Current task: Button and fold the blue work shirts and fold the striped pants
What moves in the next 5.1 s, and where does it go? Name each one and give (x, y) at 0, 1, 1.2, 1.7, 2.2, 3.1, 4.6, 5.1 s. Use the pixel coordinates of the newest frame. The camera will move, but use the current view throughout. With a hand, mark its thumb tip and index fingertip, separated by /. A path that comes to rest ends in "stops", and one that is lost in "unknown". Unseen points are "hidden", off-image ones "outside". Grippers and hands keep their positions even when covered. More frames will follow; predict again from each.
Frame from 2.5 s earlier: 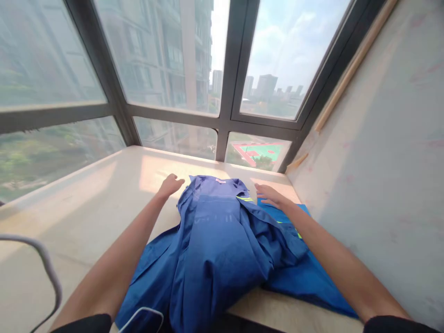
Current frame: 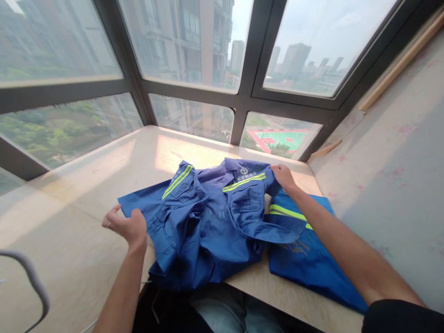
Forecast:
blue button-up work shirt with reflective stripes: (208, 220) (217, 215) (215, 216) (217, 215) (210, 197) (216, 197) (219, 204) (220, 202)
left hand: (134, 209)/(120, 203) (160, 171)/(158, 167) (181, 179)/(177, 173) (186, 171)/(183, 172) (113, 101)/(108, 94) (173, 123)/(164, 115) (196, 235)/(188, 214) (199, 219)/(197, 202)
right hand: (271, 166)/(271, 172) (277, 161)/(280, 162) (268, 174)/(271, 174) (280, 176)/(280, 177) unknown

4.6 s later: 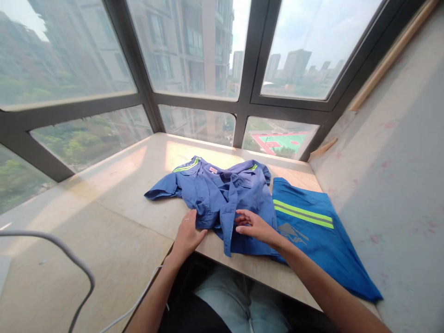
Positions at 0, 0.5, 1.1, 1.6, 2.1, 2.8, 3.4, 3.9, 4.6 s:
blue button-up work shirt with reflective stripes: (223, 199) (224, 198) (226, 198) (225, 198) (220, 201) (217, 204) (217, 203) (217, 206) (217, 213)
left hand: (203, 227)/(196, 209) (205, 213)/(203, 198) (222, 222)/(231, 208) (206, 216)/(206, 213) (165, 204)/(165, 196) (177, 226)/(160, 223) (179, 199)/(176, 198) (184, 204)/(180, 199) (174, 175)/(172, 176)
right hand: (237, 229)/(234, 211) (241, 259)/(228, 221) (241, 225)/(233, 219) (228, 225)/(235, 206) (264, 185)/(266, 176) (238, 220)/(243, 206) (261, 193)/(266, 182) (249, 187)/(249, 178) (248, 185)/(248, 176)

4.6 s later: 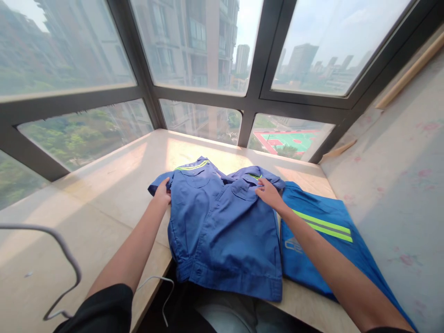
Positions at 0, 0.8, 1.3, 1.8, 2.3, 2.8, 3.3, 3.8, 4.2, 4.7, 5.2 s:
blue button-up work shirt with reflective stripes: (222, 220) (221, 194) (220, 186) (221, 187) (221, 190) (225, 209) (225, 204) (221, 211) (221, 212) stops
right hand: (257, 190)/(256, 179) (279, 165)/(284, 157) (231, 220)/(226, 198) (258, 216)/(252, 216) (300, 207)/(297, 199) (278, 264)/(257, 241) (241, 235)/(240, 220) (238, 232)/(240, 219) (238, 232)/(243, 218) (241, 240)/(242, 223) (252, 254)/(247, 254)

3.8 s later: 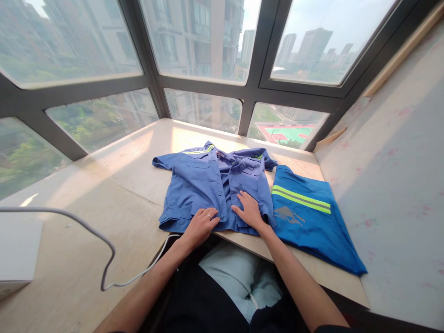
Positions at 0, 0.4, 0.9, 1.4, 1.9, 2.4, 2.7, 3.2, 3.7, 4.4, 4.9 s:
left hand: (215, 223)/(220, 220) (198, 213)/(207, 210) (208, 225)/(214, 220) (220, 221)/(218, 222) (218, 217)/(217, 215) (225, 216)/(224, 216) (228, 213)/(224, 210) stops
right hand: (233, 206)/(236, 196) (233, 205)/(238, 195) (234, 210)/(237, 197) (243, 219)/(239, 220) (243, 201)/(242, 199) (234, 205)/(233, 202) (236, 207)/(234, 204) (235, 211)/(234, 202) (236, 214)/(234, 201) (234, 212)/(231, 202) (234, 211)/(231, 203)

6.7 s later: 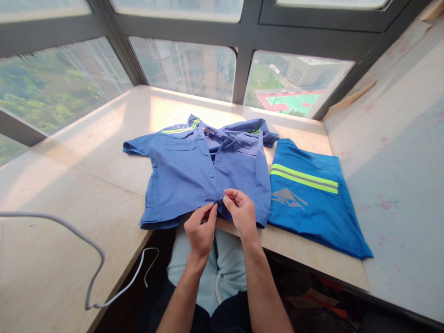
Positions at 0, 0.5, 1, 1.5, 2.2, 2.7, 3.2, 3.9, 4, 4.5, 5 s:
blue button-up work shirt with reflective stripes: (211, 172) (211, 172) (209, 171) (204, 170) (196, 175) (202, 179) (208, 184) (204, 183) stops
left hand: (215, 207)/(214, 204) (216, 206)/(212, 207) (162, 224)/(145, 223) (146, 212)/(144, 214) (129, 213)/(121, 206) (198, 168)/(197, 160) (203, 166)/(197, 153) (198, 157)/(190, 150) (193, 142)/(189, 138) (197, 128)/(205, 123) (191, 123)/(199, 118)
right hand: (225, 197)/(223, 193) (222, 199)/(221, 193) (247, 220)/(246, 201) (268, 219)/(261, 201) (272, 245)/(266, 222) (238, 197)/(233, 185) (222, 136)/(218, 130) (226, 126)/(225, 120) (232, 129)/(229, 121) (245, 128)/(238, 127) (246, 131)/(233, 125)

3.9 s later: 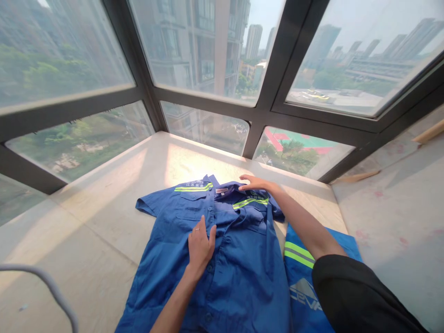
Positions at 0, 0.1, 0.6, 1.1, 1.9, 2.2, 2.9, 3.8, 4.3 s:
left hand: (212, 226)/(204, 214) (209, 210)/(205, 202) (211, 185)/(219, 178) (207, 181)/(215, 175) (211, 180)/(211, 180) (212, 183)/(212, 178) (202, 179)/(205, 176) (206, 176)/(198, 179) (199, 172)/(196, 176)
right hand: (240, 189)/(238, 180) (246, 192)/(243, 181) (258, 190)/(250, 187) (258, 193)/(246, 185) (253, 182)/(250, 184) (245, 179)/(245, 178) (255, 183)/(251, 182) stops

